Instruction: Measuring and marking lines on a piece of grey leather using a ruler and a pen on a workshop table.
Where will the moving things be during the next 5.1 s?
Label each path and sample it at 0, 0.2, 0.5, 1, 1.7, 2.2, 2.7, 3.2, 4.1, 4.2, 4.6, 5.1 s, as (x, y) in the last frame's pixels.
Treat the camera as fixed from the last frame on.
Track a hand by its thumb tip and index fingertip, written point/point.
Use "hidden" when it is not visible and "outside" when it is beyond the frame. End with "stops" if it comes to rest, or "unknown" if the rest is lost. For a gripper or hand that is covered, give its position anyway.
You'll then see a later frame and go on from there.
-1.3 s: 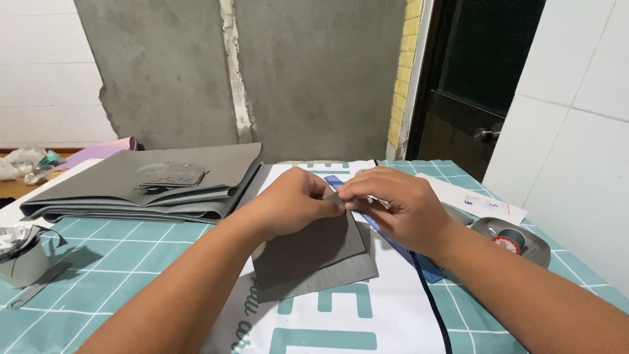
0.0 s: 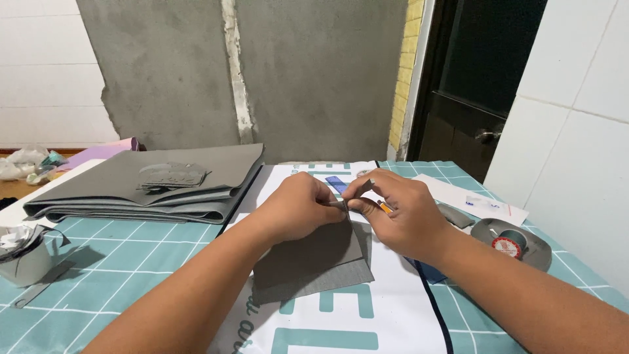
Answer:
folded grey leather piece: (313, 254) (305, 256) (310, 251) (321, 237) (332, 237) (331, 239) (339, 244) (339, 242) (366, 204) (358, 212) (339, 231) (318, 222)
small thin grey strip: (363, 189) (374, 175) (379, 174) hidden hidden hidden hidden hidden hidden hidden hidden hidden
left hand: (336, 212)/(333, 213) (330, 211)/(328, 212) (332, 210)/(330, 214) (330, 194)/(330, 197) (328, 176)/(333, 182) (331, 181)/(336, 185) (343, 186)/(345, 190) (340, 185)/(343, 190) (359, 196)/(352, 206) (356, 191)/(354, 193) (337, 169)/(339, 177) (314, 166)/(318, 173)
right hand: (351, 200)/(346, 194) (359, 185)/(357, 181) (381, 194)/(382, 190) (355, 188)/(349, 200) (357, 203)/(352, 207) (355, 204)/(349, 205) (359, 194)/(355, 197) (362, 194)/(357, 191) (374, 199)/(379, 201) (376, 196)/(378, 194) (365, 185)/(362, 176) (376, 161)/(355, 180)

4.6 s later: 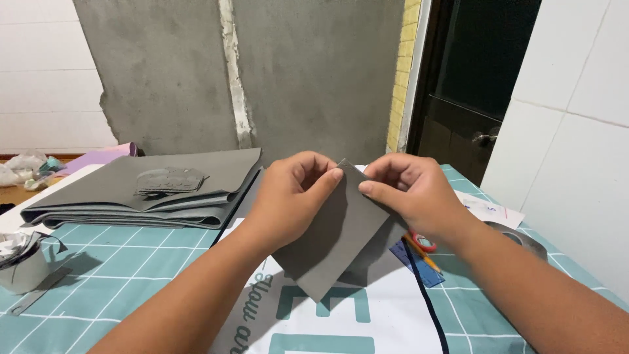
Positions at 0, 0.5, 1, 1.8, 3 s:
folded grey leather piece: (336, 234) (315, 225) (309, 268) (314, 274) (323, 279)
left hand: (334, 173)/(336, 180) (312, 170)/(315, 177) (336, 228)/(339, 229) (343, 239)/(346, 232) (357, 269)/(359, 243)
right hand: (362, 188)/(359, 180) (373, 164)/(352, 184) (354, 225)/(353, 231) (356, 232)/(357, 240) (369, 235)/(366, 241)

